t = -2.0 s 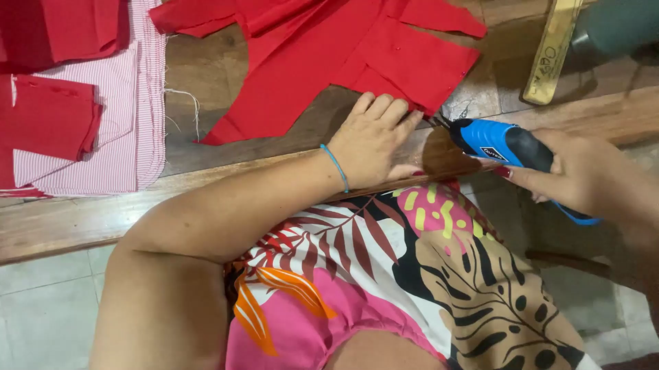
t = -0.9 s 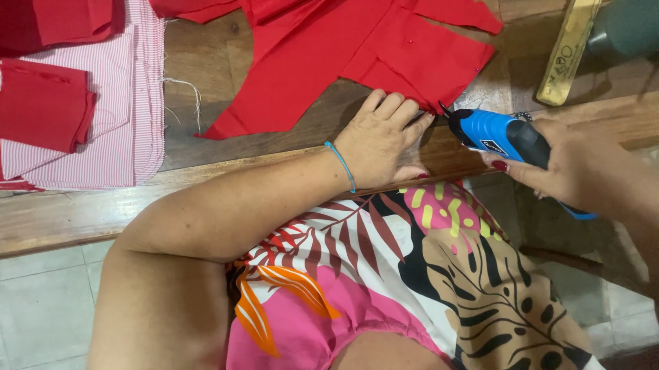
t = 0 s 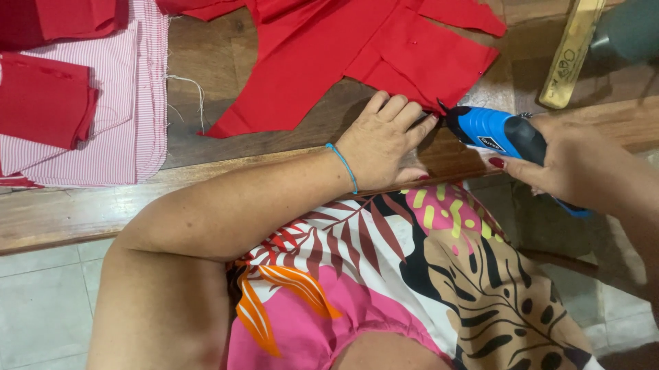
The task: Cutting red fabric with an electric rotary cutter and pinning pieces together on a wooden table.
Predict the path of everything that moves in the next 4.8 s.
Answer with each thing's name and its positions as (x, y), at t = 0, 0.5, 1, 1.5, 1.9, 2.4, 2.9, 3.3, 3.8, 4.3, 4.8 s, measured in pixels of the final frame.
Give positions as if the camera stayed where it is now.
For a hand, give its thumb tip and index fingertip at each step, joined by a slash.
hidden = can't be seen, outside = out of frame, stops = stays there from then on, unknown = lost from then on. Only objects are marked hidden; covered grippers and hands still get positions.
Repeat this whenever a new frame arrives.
blue electric fabric cutter: (499, 135) (499, 131) (496, 128) (493, 126) (490, 122) (484, 115) (473, 105) (462, 100) (453, 89) (441, 75) (427, 66)
small red fabric panel: (432, 60) (433, 59) (433, 60) (432, 63) (431, 61) (431, 60) (425, 58) (422, 58) (421, 53) (410, 41) (405, 36)
left hand: (430, 176)/(435, 116) (423, 175)/(421, 115) (417, 185)/(421, 117) (419, 185)/(418, 115) (418, 185)/(417, 111) (419, 187)/(410, 126) (418, 190)/(411, 128) (418, 194)/(403, 147) (422, 201)/(423, 131) stops
right hand: (503, 171)/(535, 160) (505, 172)/(533, 139) (505, 171)/(528, 121) (498, 171)/(533, 123) (493, 163)/(521, 127) (482, 150)/(511, 100) (471, 135)/(502, 108) (463, 130)/(489, 111) (454, 119)/(478, 102) (441, 105)/(461, 82) (426, 94)/(442, 72)

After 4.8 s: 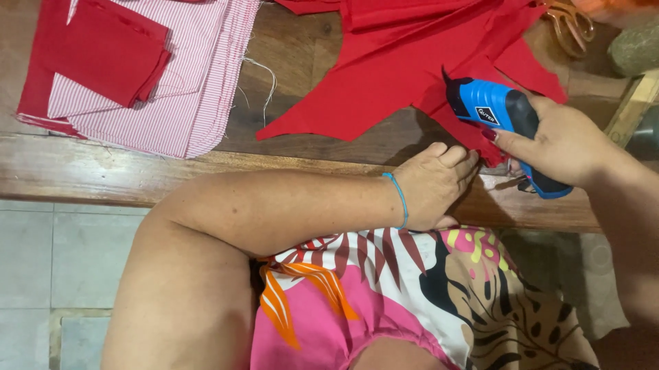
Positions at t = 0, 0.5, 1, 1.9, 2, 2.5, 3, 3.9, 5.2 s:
blue electric fabric cutter: (497, 110) (501, 106) (595, 131) (559, 98) (556, 111) (545, 151) (517, 137) (508, 107) (509, 108)
large red fabric remnant: (399, 53) (402, 51) (413, 59) (416, 61) (423, 48) (448, 27) (441, 45) (427, 46) (422, 44)
small red fabric panel: (482, 76) (485, 72) (499, 118) (491, 118) (469, 124) (424, 146) stops
left hand: (455, 227)/(475, 163) (455, 226)/(479, 165) (463, 201)/(480, 151) (461, 77)/(460, 29) (443, 77)/(451, 30) (467, 93)/(459, 90) (429, 168)/(427, 114) (416, 168)/(419, 112) (415, 169)/(418, 112)
right hand: (493, 136)/(507, 118) (502, 133)/(512, 127) (592, 160)/(584, 155) (561, 116)/(541, 102) (557, 131)/(530, 119) (549, 178)/(532, 161) (533, 166)/(533, 142) (522, 136)/(519, 117) (518, 138)/(522, 100)

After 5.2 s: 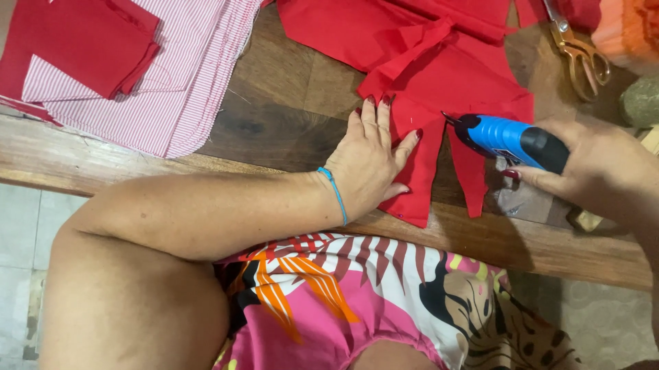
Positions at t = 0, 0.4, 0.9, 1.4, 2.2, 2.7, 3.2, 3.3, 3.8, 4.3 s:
blue electric fabric cutter: (514, 141) (511, 139) (499, 133) (485, 123) (466, 110) (458, 107) (476, 109) (499, 115) (550, 69) (547, 81)
large red fabric remnant: (432, 64) (432, 64) (431, 62) (432, 60) (428, 58) (428, 56) (428, 56) (426, 55) (389, 29) (389, 29)
small red fabric panel: (417, 166) (417, 167) (417, 167) (418, 169) (416, 172) (417, 171) (417, 172) (417, 171) (410, 190) (400, 170)
left hand: (407, 191)/(419, 133) (407, 192)/(420, 132) (408, 192)/(419, 132) (408, 192)/(419, 132) (407, 191)/(408, 135) (408, 193)/(416, 132) (410, 193)/(418, 132) (409, 194)/(419, 132) (426, 166)/(424, 125) (414, 144)/(412, 120)
right hand: (519, 175)/(529, 135) (515, 171)/(528, 135) (504, 164)/(518, 123) (493, 159)/(508, 118) (477, 145)/(488, 97) (467, 142)/(480, 96) (488, 143)/(495, 100) (510, 150)/(519, 104) (527, 105)/(576, 66) (522, 95)/(569, 77)

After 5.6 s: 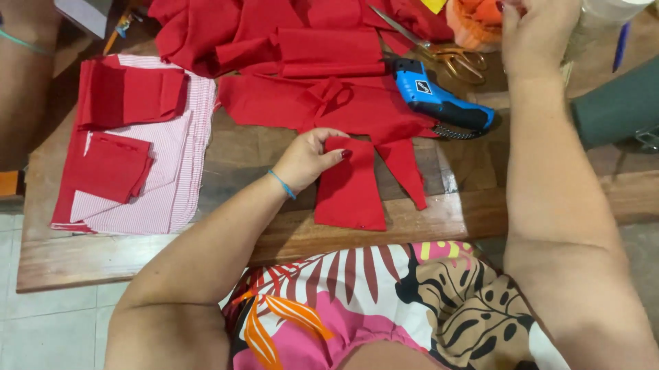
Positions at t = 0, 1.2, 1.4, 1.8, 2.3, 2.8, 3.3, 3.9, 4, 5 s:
small red fabric panel: (350, 185) (351, 134) (345, 129) (344, 126) (350, 133) (354, 148) (352, 190) (358, 124) stops
left hand: (348, 152)/(348, 140) (354, 149)/(352, 139) (344, 142)/(342, 127) (348, 149)/(343, 131) (347, 157)/(345, 137) (350, 175)/(351, 143) (331, 205)/(348, 182) (328, 120)/(310, 95) (329, 121)/(311, 101) (323, 127)/(329, 119)

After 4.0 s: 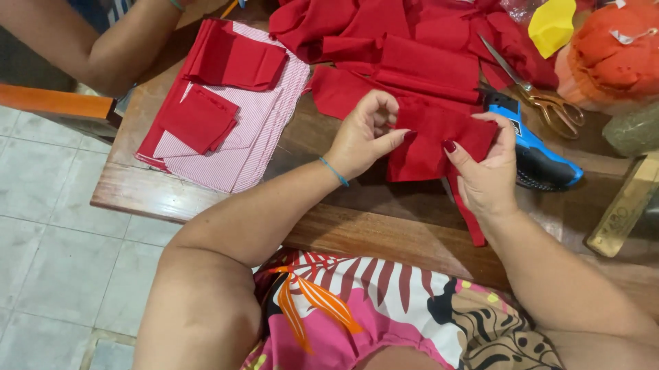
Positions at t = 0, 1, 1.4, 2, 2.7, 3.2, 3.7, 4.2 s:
small red fabric panel: (435, 141) (443, 142) (445, 161) (426, 184) (418, 195) (416, 202) (393, 208) (399, 202)
left hand: (408, 132)/(397, 108) (405, 135)/(414, 130) (397, 167)/(399, 167) (417, 201)/(398, 181) (420, 177)/(415, 174) (419, 187)/(419, 181) (301, 189)/(313, 166) (299, 194)/(330, 161)
right hand: (441, 141)/(477, 113) (463, 144)/(500, 116) (472, 164)/(502, 133) (435, 176)/(447, 149) (435, 174)/(432, 156) (441, 181)/(437, 174) (420, 191)/(410, 188) (418, 182)/(412, 167)

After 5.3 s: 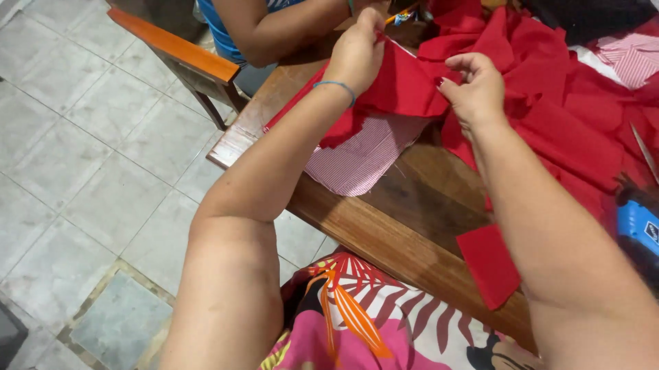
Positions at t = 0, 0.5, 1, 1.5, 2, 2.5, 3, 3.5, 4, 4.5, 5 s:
gold-handled scissors: (646, 154) (646, 154) (646, 154) (646, 154) (646, 154) (658, 203) outside outside (573, 236) (557, 232) (545, 225)
large red fabric remnant: (546, 170) (546, 170) (546, 170) (546, 170) (557, 196) (563, 200) (549, 187) (561, 191) (565, 192) (556, 190) (555, 191)
small red fabric panel: (396, 84) (394, 77) (390, 79) (376, 74) stops
right hand: (440, 82)/(449, 63) (420, 84)/(419, 71) (463, 180)/(454, 171) outside (610, 252)/(606, 240) outside outside outside (614, 253)/(637, 227) (591, 255)/(609, 226) (581, 250)/(597, 221)

